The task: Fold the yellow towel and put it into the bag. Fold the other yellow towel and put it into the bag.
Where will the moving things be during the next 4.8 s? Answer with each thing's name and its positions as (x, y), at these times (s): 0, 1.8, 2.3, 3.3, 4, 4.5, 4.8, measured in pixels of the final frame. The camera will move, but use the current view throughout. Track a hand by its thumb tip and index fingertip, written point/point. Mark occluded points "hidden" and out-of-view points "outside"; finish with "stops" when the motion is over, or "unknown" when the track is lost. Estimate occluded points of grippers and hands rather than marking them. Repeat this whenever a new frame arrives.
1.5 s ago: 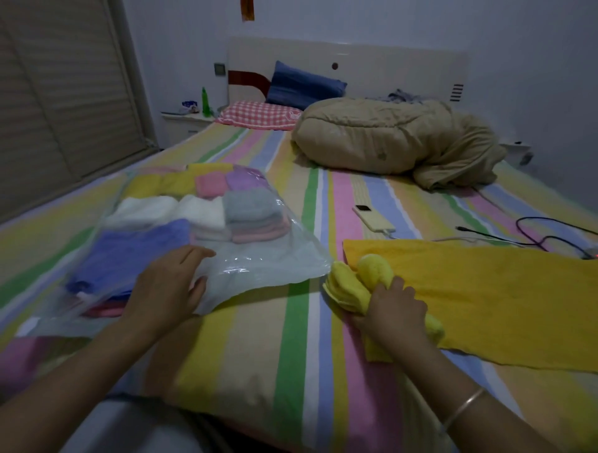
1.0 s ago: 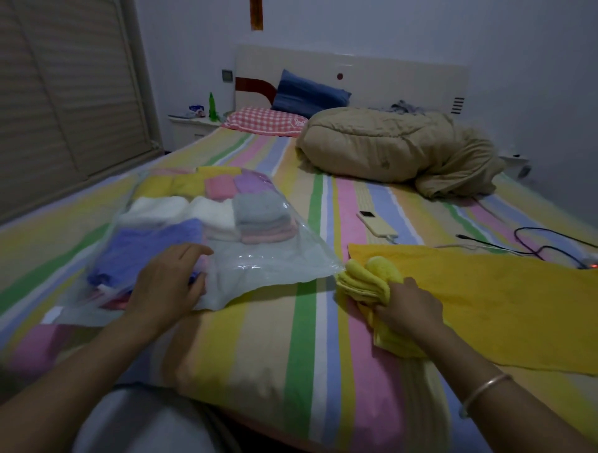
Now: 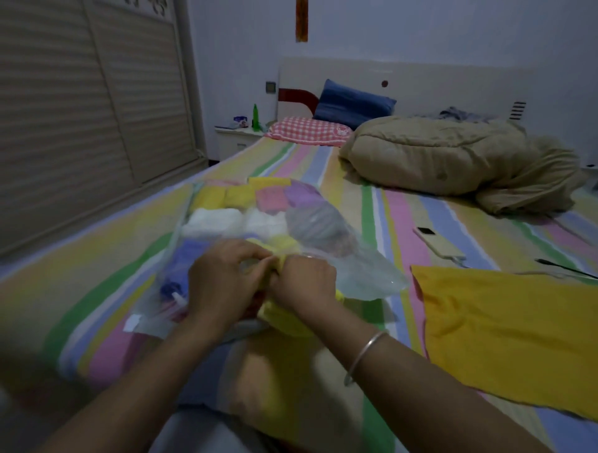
light yellow towel: (288, 285) (304, 279) (300, 271) (308, 274) stops
golden yellow towel: (528, 332) (528, 332) (528, 332) (528, 332) (549, 339) (511, 335) (468, 325)
clear plastic zip bag: (257, 245) (257, 252) (257, 252) (289, 253) (350, 252) stops
left hand: (271, 258)/(267, 258) (311, 282)/(297, 277) (301, 276)/(293, 270) (327, 329)/(328, 311) (478, 384)/(472, 377) (503, 394)/(483, 372) (516, 413)/(495, 390)
right hand: (275, 269)/(284, 269) (313, 273)/(318, 276) (308, 264)/(311, 266) (372, 343)/(374, 338) outside outside outside

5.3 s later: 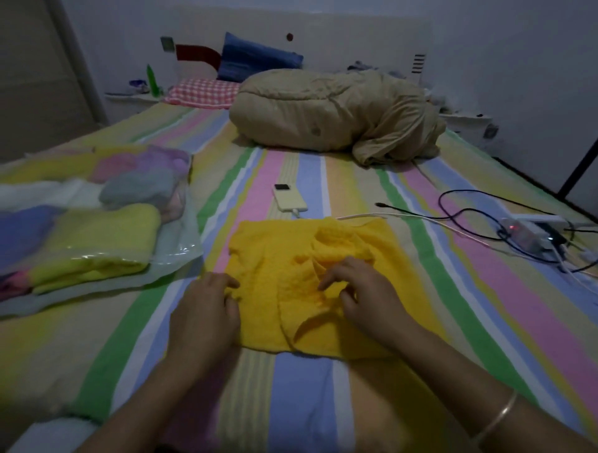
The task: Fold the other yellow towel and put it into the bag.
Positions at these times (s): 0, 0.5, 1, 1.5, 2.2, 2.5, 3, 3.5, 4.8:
golden yellow towel: (322, 288) (331, 325) (333, 313) (320, 301) (332, 313) (337, 312) (332, 312) (338, 315) (310, 320)
left hand: (229, 296)/(235, 284) (218, 290)/(207, 283) (210, 302)/(204, 285) (327, 329)/(313, 312) (221, 305)/(208, 313) (228, 299)/(209, 308) (204, 292)/(183, 310) (261, 252)/(258, 237) (231, 245)/(237, 239)
right hand: (346, 293)/(322, 289) (254, 225)/(265, 222) (283, 206)/(268, 201) (356, 247)/(322, 215) (255, 221)/(261, 225) (244, 218)/(249, 219) (250, 207)/(254, 208) (324, 206)/(322, 207) (397, 238)/(394, 234)

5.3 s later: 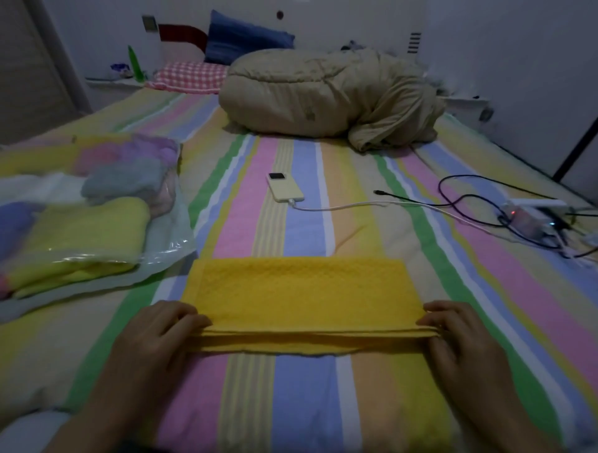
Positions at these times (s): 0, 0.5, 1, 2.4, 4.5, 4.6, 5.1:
golden yellow towel: (306, 304) (311, 306) (302, 304) (221, 312) (71, 222) (86, 223) (57, 223)
clear plastic zip bag: (70, 213) (70, 213) (70, 213) (70, 213) outside outside (19, 215)
left hand: (190, 329)/(203, 322) (237, 292)/(249, 279) (309, 286)/(308, 257) (201, 301)/(203, 300) outside/(15, 275) (31, 296)/(55, 249) (43, 288)/(57, 251)
right hand: (430, 337)/(420, 327) (409, 307)/(421, 289) (359, 293)/(379, 282) (260, 306)/(287, 272) (98, 210)/(108, 200) (126, 219)/(133, 203) (79, 209)/(89, 214)

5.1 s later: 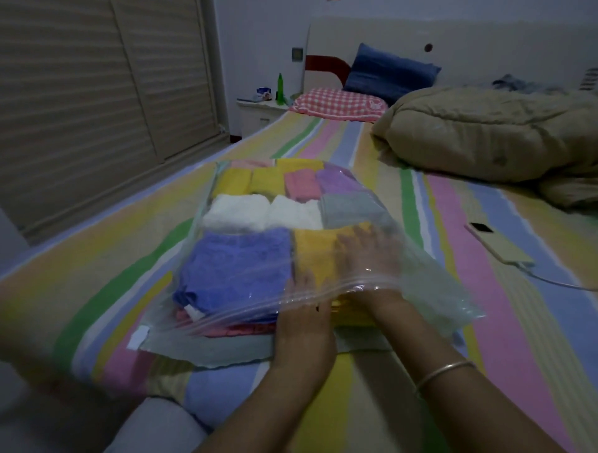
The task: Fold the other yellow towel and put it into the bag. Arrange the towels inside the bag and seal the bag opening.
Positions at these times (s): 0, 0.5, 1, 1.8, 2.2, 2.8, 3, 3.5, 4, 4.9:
golden yellow towel: (341, 262) (344, 267) (340, 277) stops
clear plastic zip bag: (292, 243) (283, 249) (287, 247) (284, 249) (283, 250) (286, 250) (280, 252) (281, 250) (282, 249) (285, 247)
left hand: (319, 324)/(327, 287) (183, 344)/(203, 334) (154, 318)/(153, 340) (132, 339)/(129, 366) (139, 349)/(129, 372) (141, 348)/(129, 376) (139, 344)/(125, 374) (135, 342)/(120, 375) (148, 330)/(145, 357) (151, 341)/(144, 365)
right hand: (348, 248)/(346, 251) (315, 264)/(321, 243) (240, 366)/(243, 320) (166, 393)/(164, 385) (177, 348)/(185, 314) (145, 359)/(136, 407) (124, 349)/(111, 388) (137, 347)/(111, 384) (132, 335)/(109, 381) (220, 340)/(220, 355)

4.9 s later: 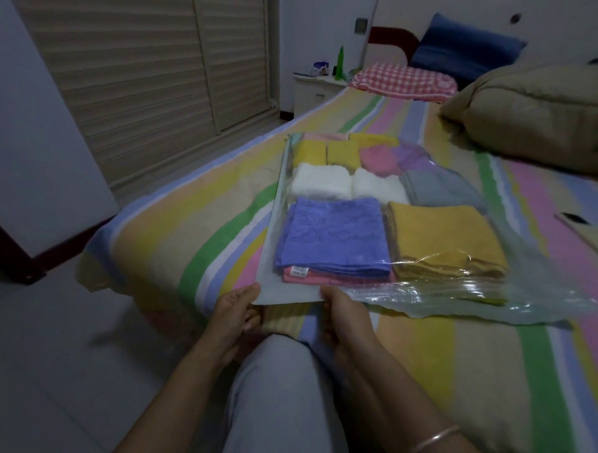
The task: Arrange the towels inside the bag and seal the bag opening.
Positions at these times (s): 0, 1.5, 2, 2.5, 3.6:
left hand: (259, 284)/(261, 301) (391, 278)/(407, 323) (378, 290)/(386, 316) (462, 293)/(460, 324) (442, 303)/(455, 327)
right hand: (322, 290)/(326, 302) (397, 293)/(390, 314) (441, 293)/(443, 311) (455, 302)/(444, 318) (551, 316)/(539, 329)

